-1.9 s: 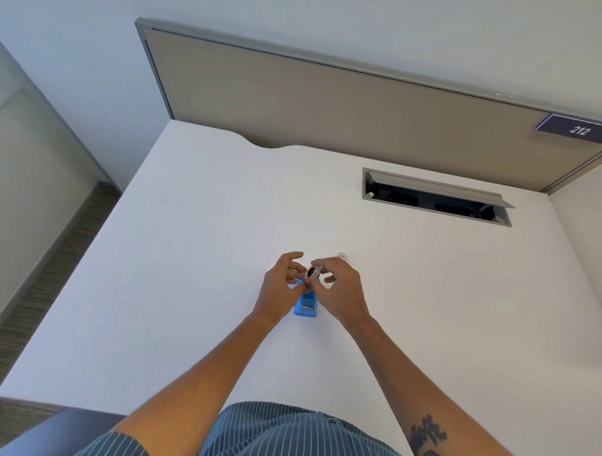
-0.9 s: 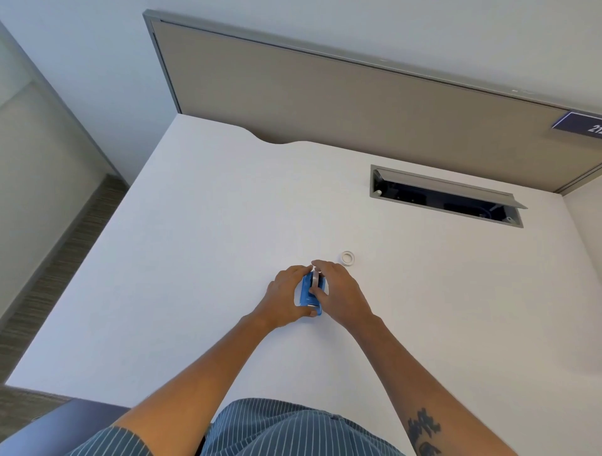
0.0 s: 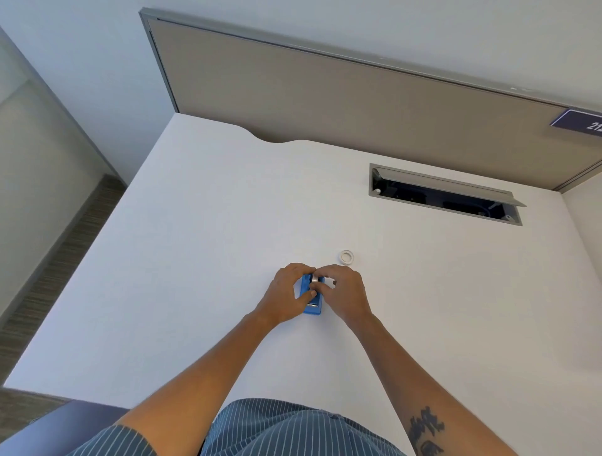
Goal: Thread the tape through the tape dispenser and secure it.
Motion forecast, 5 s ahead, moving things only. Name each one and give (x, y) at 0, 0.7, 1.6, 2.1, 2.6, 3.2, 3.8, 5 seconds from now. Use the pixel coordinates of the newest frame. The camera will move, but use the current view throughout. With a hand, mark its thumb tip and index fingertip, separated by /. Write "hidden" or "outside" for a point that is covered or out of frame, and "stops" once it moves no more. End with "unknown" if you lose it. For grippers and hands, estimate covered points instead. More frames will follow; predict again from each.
right hand: (315, 286)/(314, 280) (320, 276)/(317, 277) (322, 282)/(316, 279) (321, 282)/(315, 283) (322, 285)/(320, 287) (325, 296)/(321, 287) (321, 287)/(317, 279) (320, 278)/(320, 284)

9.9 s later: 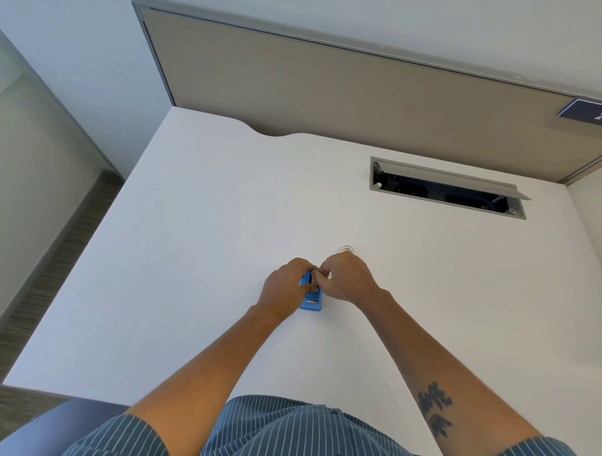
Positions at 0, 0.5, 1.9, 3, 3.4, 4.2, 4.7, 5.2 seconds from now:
right hand: (319, 274)/(326, 285) (316, 276)/(322, 282) (318, 282)/(315, 276) (322, 287)/(318, 288) (322, 283)/(319, 283) (324, 275)/(332, 288) stops

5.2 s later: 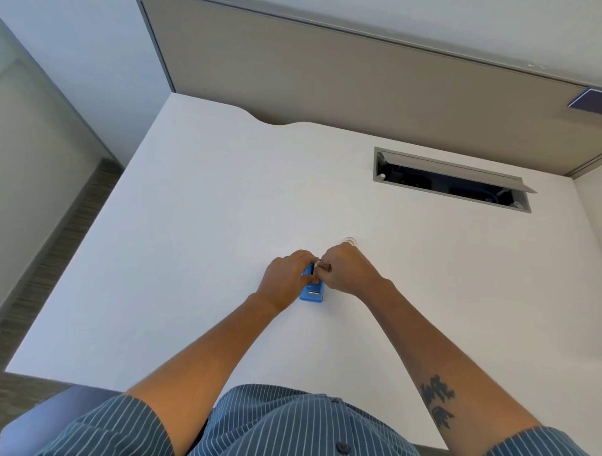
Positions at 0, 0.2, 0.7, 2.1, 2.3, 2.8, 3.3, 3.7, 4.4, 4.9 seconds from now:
right hand: (324, 265)/(337, 277) (324, 265)/(336, 277) (324, 265)/(335, 277) (325, 266)/(328, 274) (324, 269)/(322, 275) (321, 268)/(326, 272) (325, 270)/(322, 269) (324, 270)/(321, 273) (324, 258)/(323, 261) (316, 270)/(314, 268)

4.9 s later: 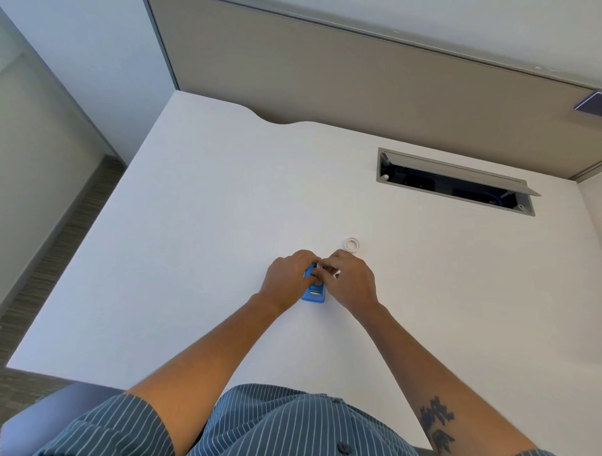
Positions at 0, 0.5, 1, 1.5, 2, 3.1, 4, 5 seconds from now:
left hand: (319, 273)/(319, 264) (321, 278)/(316, 261) (319, 279)/(321, 263) (321, 281)/(320, 262) (318, 280)/(322, 262) (325, 279)/(324, 263) (310, 278)/(327, 261) (298, 274)/(325, 260)
right hand: (318, 270)/(317, 268) (326, 267)/(321, 271) (327, 271)/(325, 276) (329, 277)/(328, 282) (329, 282)/(327, 285) (332, 280)/(332, 285) (324, 292)/(322, 293) (318, 299)/(319, 298)

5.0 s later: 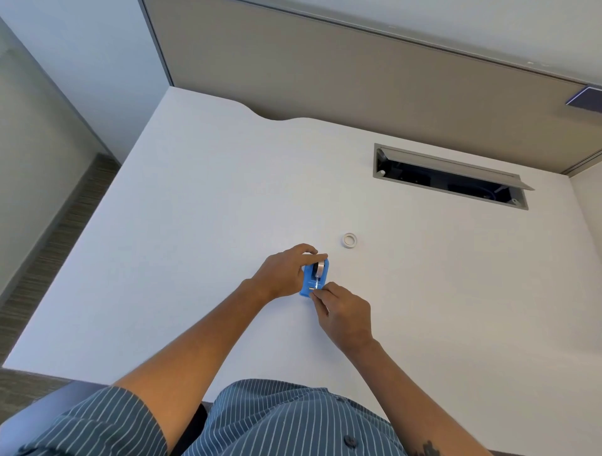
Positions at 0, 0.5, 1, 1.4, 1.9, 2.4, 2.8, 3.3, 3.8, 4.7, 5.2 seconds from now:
left hand: (296, 270)/(323, 255) (298, 269)/(323, 255) (300, 275)/(321, 255) (297, 272)/(317, 247) (299, 275)/(318, 246) (303, 278)/(320, 253) (303, 278)/(320, 251) (303, 279)/(321, 251) (303, 279)/(320, 251) (303, 283)/(322, 253) (302, 284)/(320, 253)
right hand: (317, 294)/(318, 292) (317, 293)/(320, 296) (317, 296)/(321, 300) (315, 295)/(330, 316) (315, 295)/(335, 316) (313, 295)/(320, 281) (322, 288)/(322, 289) (319, 291)/(317, 289) (320, 289)/(319, 288) (316, 296)/(318, 293) (317, 298)/(318, 298)

